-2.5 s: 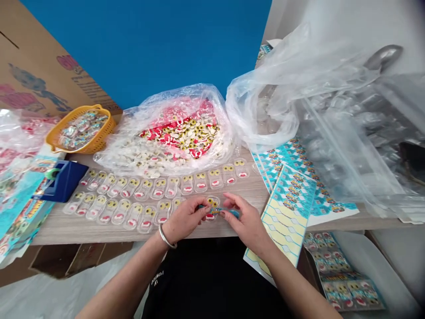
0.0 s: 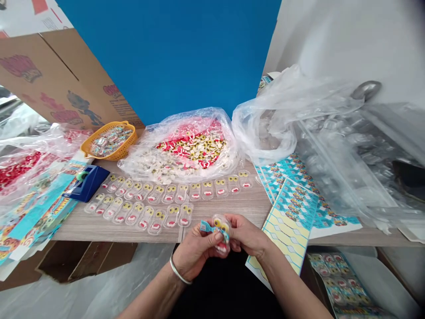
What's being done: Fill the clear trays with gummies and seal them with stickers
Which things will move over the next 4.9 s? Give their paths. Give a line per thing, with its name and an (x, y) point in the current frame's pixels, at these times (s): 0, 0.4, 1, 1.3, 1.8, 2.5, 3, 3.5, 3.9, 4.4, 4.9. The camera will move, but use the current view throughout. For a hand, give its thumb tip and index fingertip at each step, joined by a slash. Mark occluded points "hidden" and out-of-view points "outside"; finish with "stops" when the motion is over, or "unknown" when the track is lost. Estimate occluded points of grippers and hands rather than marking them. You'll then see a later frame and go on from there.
clear tray of face gummies: (221, 234) (224, 220) (223, 222) (220, 218) (156, 177) hidden hidden hidden hidden hidden hidden
blue printed sticker: (216, 230) (221, 220) (223, 222) (221, 218) (161, 176) hidden hidden hidden hidden hidden hidden
blue printed sticker: hidden hidden hidden hidden hidden hidden hidden hidden hidden (304, 214) (259, 203)
yellow and blue sticker sheet: (288, 232) (288, 232) (288, 232) (288, 232) (285, 236) (282, 241) (288, 246) (282, 248) (280, 247) (276, 241) (293, 233)
left hand: (223, 234)/(223, 234) (223, 219)/(220, 217) (222, 217)/(222, 218) (218, 213)/(219, 211) (161, 173)/(161, 177) (234, 197)/(237, 191) (291, 216)/(280, 214) (284, 216)/(282, 215) (279, 215)/(279, 217) (279, 220)/(285, 218) (253, 211)/(252, 217)
right hand: (219, 232)/(225, 233) (229, 217)/(229, 220) (229, 218)/(229, 221) (225, 215)/(224, 217) unknown

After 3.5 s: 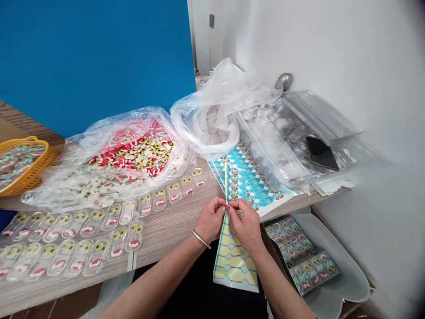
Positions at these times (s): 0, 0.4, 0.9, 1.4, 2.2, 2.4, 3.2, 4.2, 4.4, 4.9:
clear tray of face gummies: (135, 236) (135, 236) (135, 236) (135, 236) (161, 240) (165, 239) (165, 239) (146, 265) (136, 276) (141, 259)
blue printed sticker: hidden hidden (243, 201) (199, 204) (120, 235) (146, 235) (161, 235) (143, 265) (131, 277) (136, 258)
yellow and blue sticker sheet: (234, 237) (233, 236) (232, 230) (243, 218) stops
left hand: (229, 208)/(228, 207) (226, 207)/(227, 209) (229, 212)/(235, 208) (191, 216)/(194, 221) (104, 251)/(112, 254) (132, 242)/(136, 252) (155, 235)/(155, 240) (132, 281)/(136, 283) (134, 273)/(139, 274) (132, 258)/(140, 257)
right hand: (231, 207)/(228, 208) (233, 202)/(230, 206) (251, 203)/(250, 204) (196, 234)/(188, 225) (155, 258)/(152, 245) (172, 232)/(170, 230) (166, 236)/(170, 231) (157, 257)/(151, 250) (148, 267)/(143, 258) (146, 250)/(156, 253)

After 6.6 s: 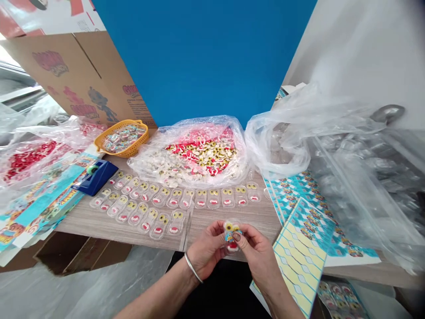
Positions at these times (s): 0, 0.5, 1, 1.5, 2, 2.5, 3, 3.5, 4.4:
clear tray of face gummies: (232, 236) (149, 163) hidden hidden hidden hidden hidden hidden hidden
clear tray of face gummies: (176, 222) (176, 222) (176, 222) (176, 222) (176, 222) (176, 222) (176, 222) (176, 222) (172, 231)
blue printed sticker: (232, 236) (148, 163) hidden hidden hidden hidden hidden hidden hidden
blue printed sticker: hidden hidden hidden hidden hidden hidden (305, 225) (277, 233) (129, 212)
yellow and blue sticker sheet: (301, 251) (295, 258) (289, 265) (288, 266) (287, 270) (286, 268) (285, 259) (298, 252) (298, 252)
left hand: (233, 233)/(230, 231) (151, 154)/(150, 158) (237, 177)/(234, 174) (293, 226)/(290, 217) (297, 230)/(295, 230) (295, 228)/(294, 232) (292, 235)/(300, 232) (271, 224)/(278, 235) (125, 220)/(128, 222)

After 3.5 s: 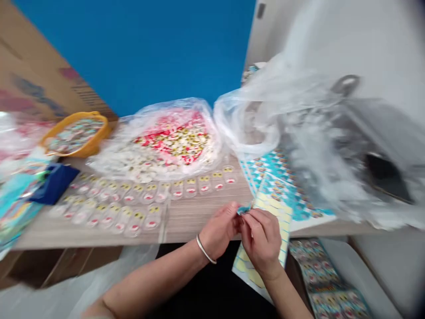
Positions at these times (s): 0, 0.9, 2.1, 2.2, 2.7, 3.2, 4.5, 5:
clear tray of face gummies: (153, 218) (149, 226) (185, 224) (184, 223) (180, 223) (182, 221) (177, 217) (180, 217)
blue printed sticker: (243, 211) (88, 216) (171, 207) (170, 206) (169, 207) (168, 206) (165, 207) (162, 202)
left hand: (238, 204)/(245, 212) (83, 226)/(90, 227) (169, 217)/(172, 219) (167, 217)/(171, 219) (167, 217)/(170, 218) (166, 217)/(169, 218) (163, 213)/(167, 217) (159, 213)/(163, 215)
right hand: (245, 222)/(242, 216) (143, 234)/(142, 217) (189, 233)/(188, 215) (186, 232)/(186, 215) (182, 230)/(181, 214) (181, 228)/(181, 213) (177, 224)/(180, 208) (178, 227)/(182, 206)

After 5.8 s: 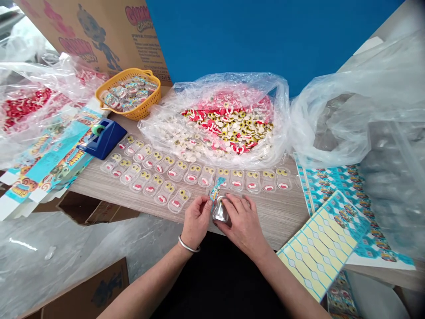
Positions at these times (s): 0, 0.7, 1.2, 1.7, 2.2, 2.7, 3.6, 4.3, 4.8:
clear tray of face gummies: (221, 209) (226, 218) (229, 214) (229, 214) (226, 213) (207, 229) (253, 247) (259, 237) (271, 237)
blue printed sticker: (215, 191) (225, 196) (237, 223) (229, 216) (226, 211) (204, 226) (242, 235) (249, 226) (261, 231)
left hand: (212, 202)/(214, 203) (222, 205)/(222, 208) (228, 227)/(228, 234) (222, 213)/(223, 202) (222, 208)/(215, 202) (200, 236)/(198, 235) (248, 237)/(244, 234) (257, 230)/(250, 227) (253, 231)/(245, 225)
right hand: (218, 219)/(222, 202) (222, 225)/(227, 206) (249, 222)/(246, 205) (238, 218)/(239, 212) (235, 214)/(234, 203) (214, 227)/(214, 217) (255, 242)/(247, 240) (267, 233)/(259, 227) (273, 232)/(265, 227)

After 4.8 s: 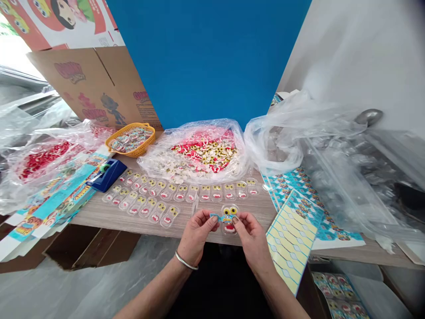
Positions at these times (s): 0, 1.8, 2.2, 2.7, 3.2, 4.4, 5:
blue printed sticker: hidden hidden hidden hidden hidden (302, 202) (242, 196)
yellow and blue sticker sheet: (292, 239) (278, 240) (283, 250) (287, 244) (289, 244) (283, 237) (289, 224)
left hand: (218, 218)/(216, 218) (156, 135)/(158, 136) (284, 212)/(285, 204) (293, 211)/(290, 211) (292, 210)/(293, 211) (285, 216)/(291, 213) (238, 203)/(238, 209)
right hand: (233, 217)/(232, 218) (294, 227)/(292, 223) (293, 237)/(289, 231) (297, 210)/(294, 206) (296, 209)/(289, 206) (314, 206)/(308, 206) (241, 224)/(235, 213)

